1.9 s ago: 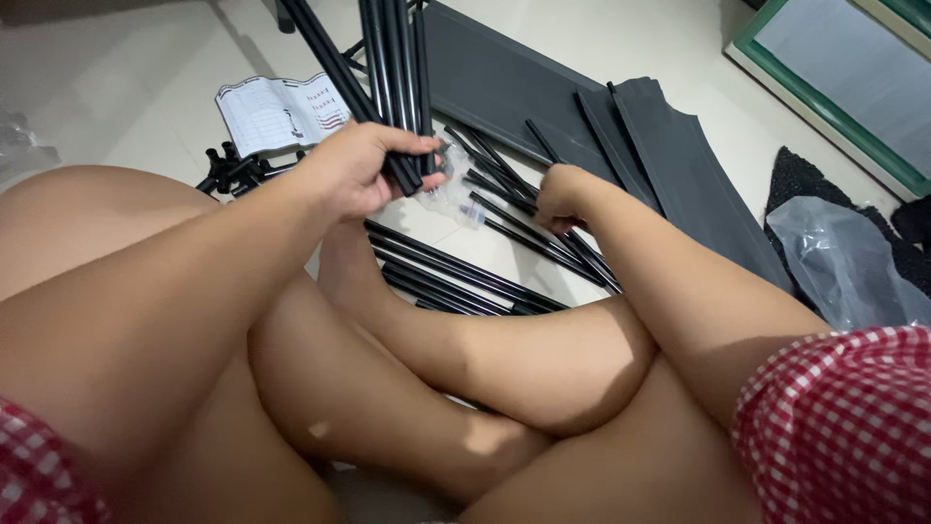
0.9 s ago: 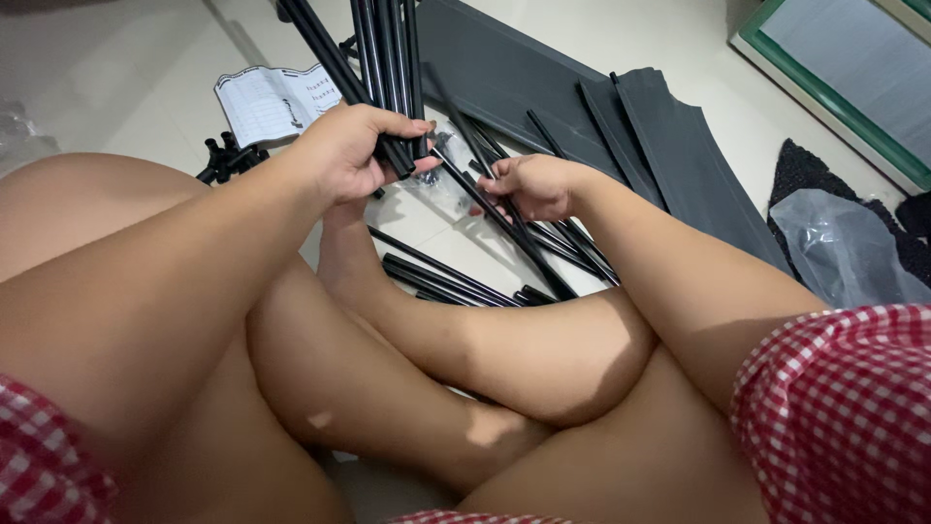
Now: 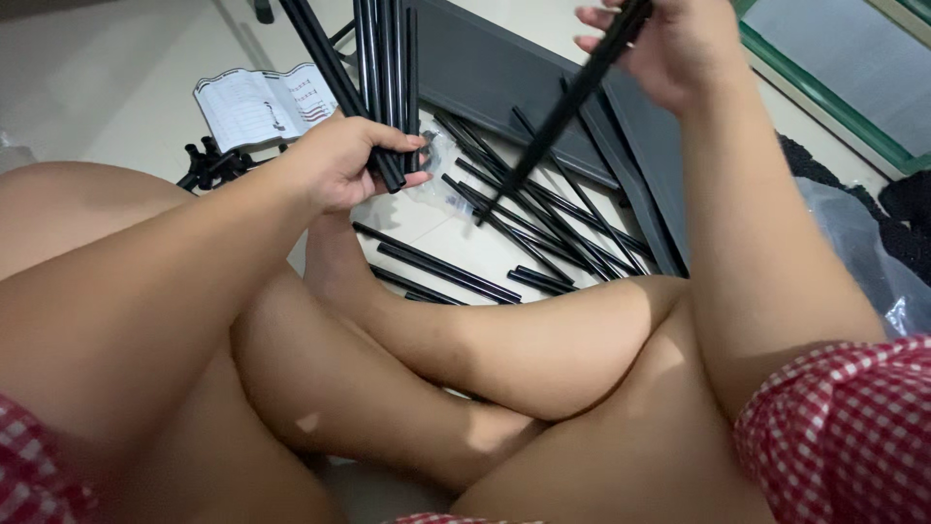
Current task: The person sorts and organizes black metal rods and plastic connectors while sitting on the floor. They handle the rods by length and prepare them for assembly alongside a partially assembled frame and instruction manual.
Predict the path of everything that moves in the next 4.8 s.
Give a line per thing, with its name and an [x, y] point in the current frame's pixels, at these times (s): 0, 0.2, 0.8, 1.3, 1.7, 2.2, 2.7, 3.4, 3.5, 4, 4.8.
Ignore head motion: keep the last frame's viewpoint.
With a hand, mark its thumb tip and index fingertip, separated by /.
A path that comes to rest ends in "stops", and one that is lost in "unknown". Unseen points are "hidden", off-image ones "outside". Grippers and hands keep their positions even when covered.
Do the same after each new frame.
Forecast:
large bundle of black rods: [378, 90] [385, 91] [404, 108] [444, 155] [463, 167] [465, 180] [466, 174] [399, 95] [400, 95] [404, 97] [396, 94]
pair of long black rods: [567, 105] [539, 107] [519, 123] [525, 119] [527, 134] [517, 142] [517, 132] hidden hidden hidden hidden
handful of short black rods: [436, 275] [436, 275] [436, 275] [436, 275] [436, 275] [436, 275] [436, 275] [426, 275] [425, 273] [472, 236] [490, 219]
left hand: [411, 135]/[417, 139] [413, 139]/[418, 144] [426, 164]/[424, 152] [437, 206]/[443, 215] [453, 224]/[463, 232] [468, 231]/[467, 237] [466, 233]/[467, 228] [423, 138]/[428, 138] [425, 139]/[430, 141] [425, 141]/[430, 143] [420, 132]/[428, 135]
right hand: outside [570, 18]/[564, 18] [543, 42]/[530, 54] [577, 34]/[549, 34] [560, 52]/[530, 58] [547, 64]/[524, 76] [552, 48]/[530, 60] [448, 316]/[449, 253] [442, 319]/[433, 249] [468, 256]/[466, 251] [478, 221]/[476, 225]

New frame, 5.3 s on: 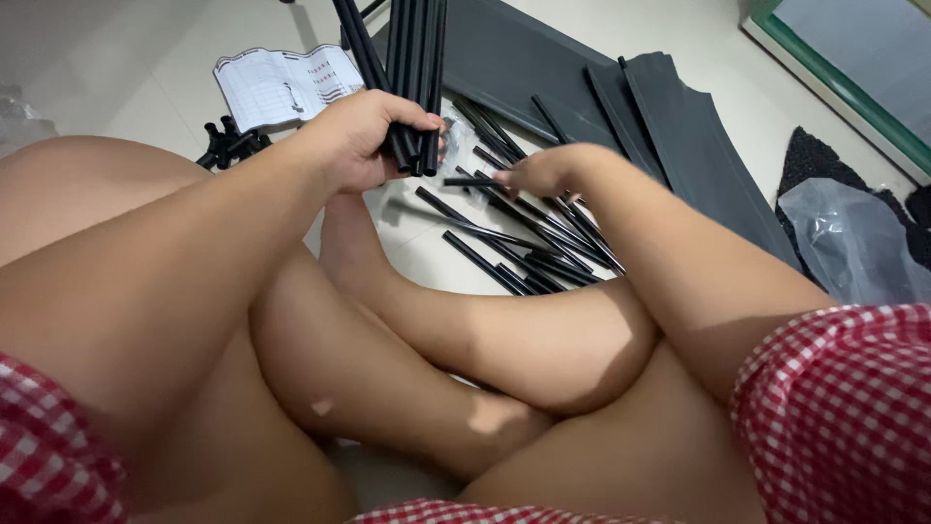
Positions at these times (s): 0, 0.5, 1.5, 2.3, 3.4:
handful of short black rods: [524, 189] [546, 211] [535, 152] [512, 188] [484, 221]
right hand: [492, 179]/[507, 199] [562, 242]/[565, 238] [520, 98]/[517, 123] [493, 189]/[492, 194] [476, 245]/[504, 236]

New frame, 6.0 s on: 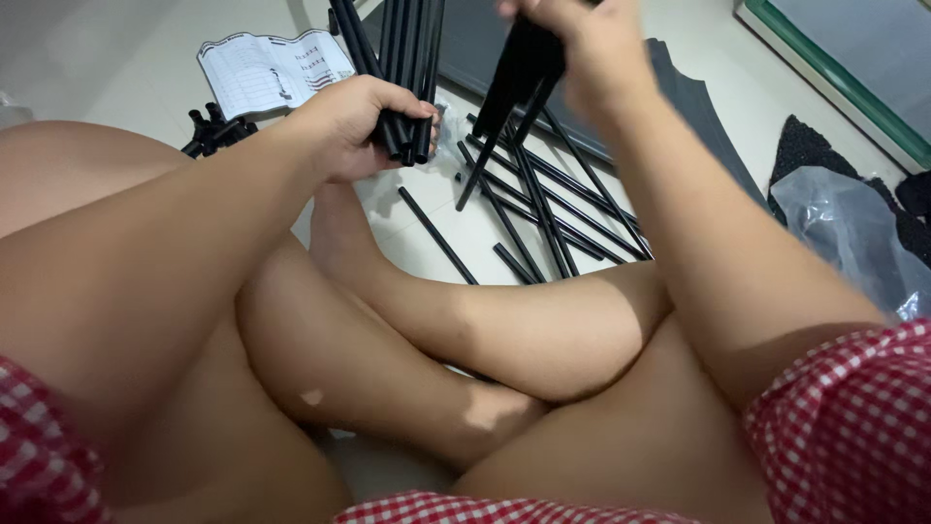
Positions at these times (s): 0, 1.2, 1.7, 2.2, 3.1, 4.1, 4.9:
handful of short black rods: [519, 80] [531, 127] [539, 202] [528, 221] [512, 205] [485, 237] [491, 221]
left hand: [426, 103]/[435, 110] [429, 115]/[434, 119] [433, 116]/[439, 121] [432, 113]/[441, 123] [428, 101]/[436, 111] [418, 85]/[429, 94] [432, 102]/[440, 108]
right hand: [526, 6]/outside [524, 70]/[536, 71] [514, 225]/[516, 226] [494, 250]/[507, 251] [495, 224]/[492, 222] [469, 268]/[473, 265] [455, 224]/[471, 219]

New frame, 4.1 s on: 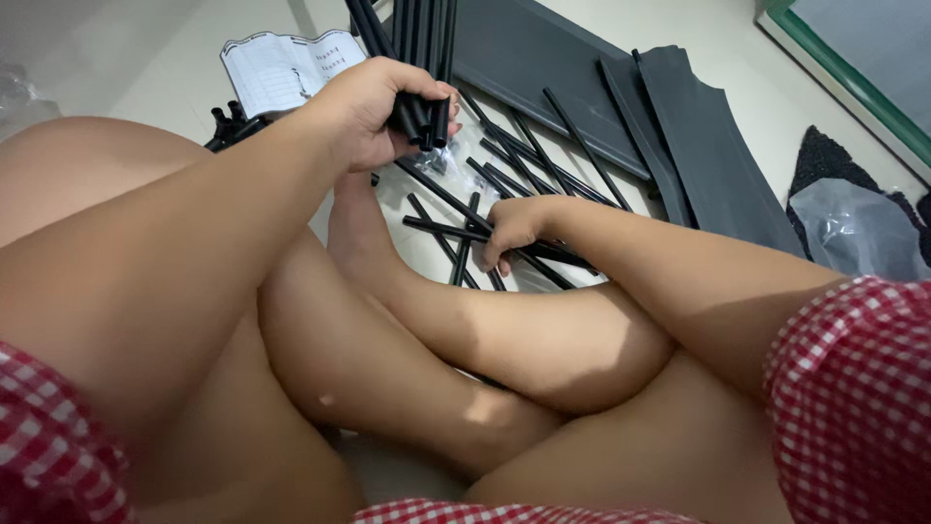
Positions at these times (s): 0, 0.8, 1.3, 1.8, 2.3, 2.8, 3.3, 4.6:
large bundle of black rods: [419, 55] [436, 67] [433, 61] [428, 55] [469, 91] [406, 412] [388, 450] [493, 402]
handful of short black rods: [502, 239] [508, 223] [527, 217] [612, 130] [593, 367] [570, 491] [551, 486] hidden
left hand: [440, 87]/[451, 95] [454, 104]/[462, 110] [453, 100]/[459, 105] [452, 90]/[460, 98] [500, 151]/[510, 155] [447, 519]/[463, 459] outside/[436, 507] outside/[499, 429]
right hand: [486, 270]/[490, 266] [472, 225]/[488, 221] [500, 210]/[503, 211] [585, 89]/[562, 94] [593, 268]/[575, 267] [562, 411]/[532, 382] [538, 400]/[511, 373] [469, 467]/[452, 396]

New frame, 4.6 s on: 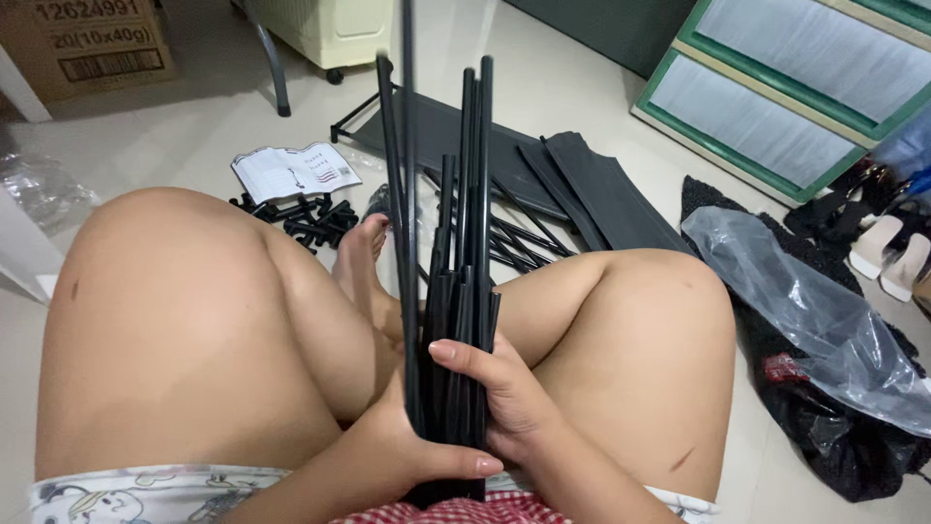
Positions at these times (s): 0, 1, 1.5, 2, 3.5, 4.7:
large bundle of black rods: [451, 313] [458, 314] [460, 307] [450, 302] [401, 323] [413, 322]
left hand: [484, 467]/[461, 348] [488, 483]/[434, 384] [500, 444]/[449, 320] [490, 308]/[471, 306] [426, 315]/[430, 318] [440, 336]/[442, 331]
right hand: [440, 343]/[426, 321] [422, 381]/[449, 328] [437, 377]/[434, 346] [425, 399]/[415, 354] [412, 430]/[389, 418] [385, 456]/[384, 425]

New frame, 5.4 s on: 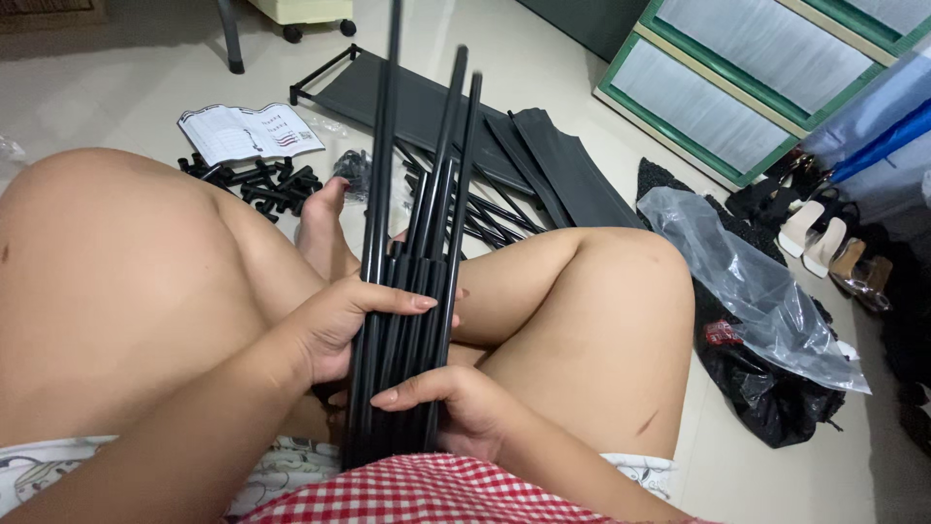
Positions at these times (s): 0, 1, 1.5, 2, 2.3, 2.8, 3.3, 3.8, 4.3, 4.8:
large bundle of black rods: [404, 277] [406, 288] [408, 291] [406, 291] [395, 277] [377, 267] stops
bunch of thin black rods: [487, 214] [487, 214] [487, 214] [487, 214] [487, 214] [487, 214] [452, 178] [452, 187] [441, 171] [439, 169]
left hand: [422, 300]/[446, 285] [443, 326]/[428, 285] [434, 314]/[434, 287] [438, 321]/[429, 291] [424, 306]/[421, 273] [407, 288]/[403, 277] [405, 284]/[398, 263] stops
right hand: [384, 400]/[344, 393] [385, 428]/[367, 411] [391, 409]/[392, 348] [362, 410]/[405, 306] [367, 384]/[428, 282] [495, 178]/[504, 147] [460, 243]/[482, 178] [458, 237]/[469, 203] [453, 224]/[457, 214] [450, 201]/[449, 202]

